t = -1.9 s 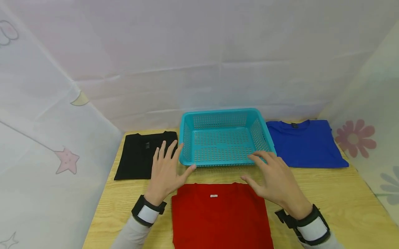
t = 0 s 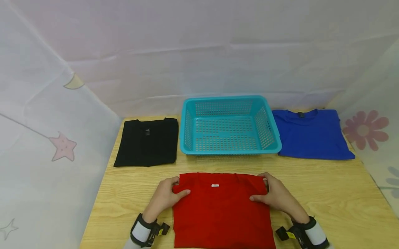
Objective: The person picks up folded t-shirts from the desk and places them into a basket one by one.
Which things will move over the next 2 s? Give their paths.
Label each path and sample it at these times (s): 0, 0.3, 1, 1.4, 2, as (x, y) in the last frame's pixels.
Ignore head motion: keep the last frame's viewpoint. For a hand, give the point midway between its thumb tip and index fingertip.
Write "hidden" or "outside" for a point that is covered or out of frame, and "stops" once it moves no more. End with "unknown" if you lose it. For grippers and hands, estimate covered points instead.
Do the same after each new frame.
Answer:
red folded t-shirt: (223, 208) (222, 208) (222, 210) (226, 206) (229, 197)
left hand: (189, 191) (191, 194) (192, 196) (192, 190) (190, 181)
right hand: (258, 188) (261, 190) (260, 196) (264, 190) (272, 184)

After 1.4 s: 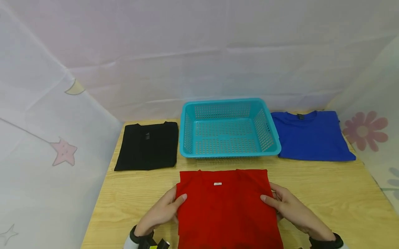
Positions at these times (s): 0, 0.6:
red folded t-shirt: (227, 208) (230, 199)
left hand: (193, 193) (191, 184)
right hand: (264, 192) (272, 185)

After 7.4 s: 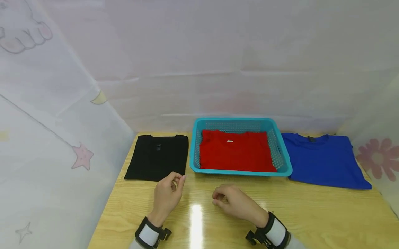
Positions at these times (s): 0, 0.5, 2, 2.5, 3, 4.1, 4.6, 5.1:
black folded t-shirt: (158, 158) (158, 158) (158, 162) (159, 167) (159, 173) (160, 193) (162, 198) (168, 203)
left hand: (188, 180) (174, 183) (161, 173) (162, 179) (162, 186) (164, 209) (164, 213) (162, 205)
right hand: (217, 203) (192, 197) (179, 188) (180, 195) (181, 203) (175, 202) (179, 210) (186, 218)

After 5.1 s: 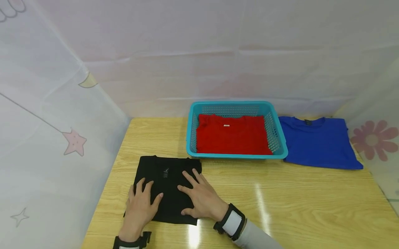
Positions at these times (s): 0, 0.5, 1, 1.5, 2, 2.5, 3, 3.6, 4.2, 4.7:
black folded t-shirt: (166, 188) (175, 194) (192, 197) (206, 198) (214, 199) (223, 202) (233, 204) stops
left hand: (160, 189) (165, 191) (183, 198) (197, 199) (198, 192) (196, 187) (204, 190) (206, 191) (209, 196) (207, 193)
right hand: (183, 201) (193, 208) (207, 203) (213, 200) (224, 203) (234, 205) (245, 205) (270, 187) (265, 190) (266, 191)

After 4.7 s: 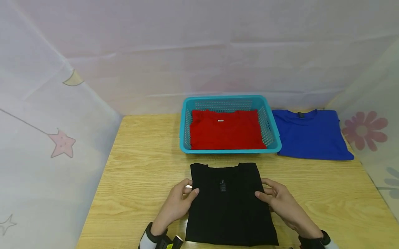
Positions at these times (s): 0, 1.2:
black folded t-shirt: (228, 203) (228, 168)
left hand: (202, 191) (193, 150)
right hand: (260, 187) (268, 153)

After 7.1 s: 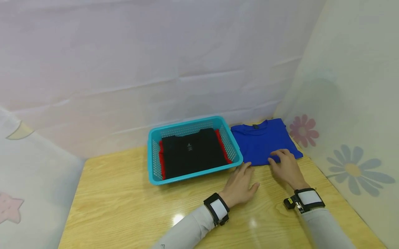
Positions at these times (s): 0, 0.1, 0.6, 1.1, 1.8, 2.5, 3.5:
blue folded t-shirt: (264, 142) (264, 142) (264, 145) (268, 154) (271, 168) (274, 179) (272, 199)
left hand: (260, 177) (260, 174) (260, 179) (258, 191) (262, 212) (263, 227) (265, 212)
right hand: (275, 158) (275, 154) (274, 158) (276, 169) (281, 185) (283, 198) (283, 221)

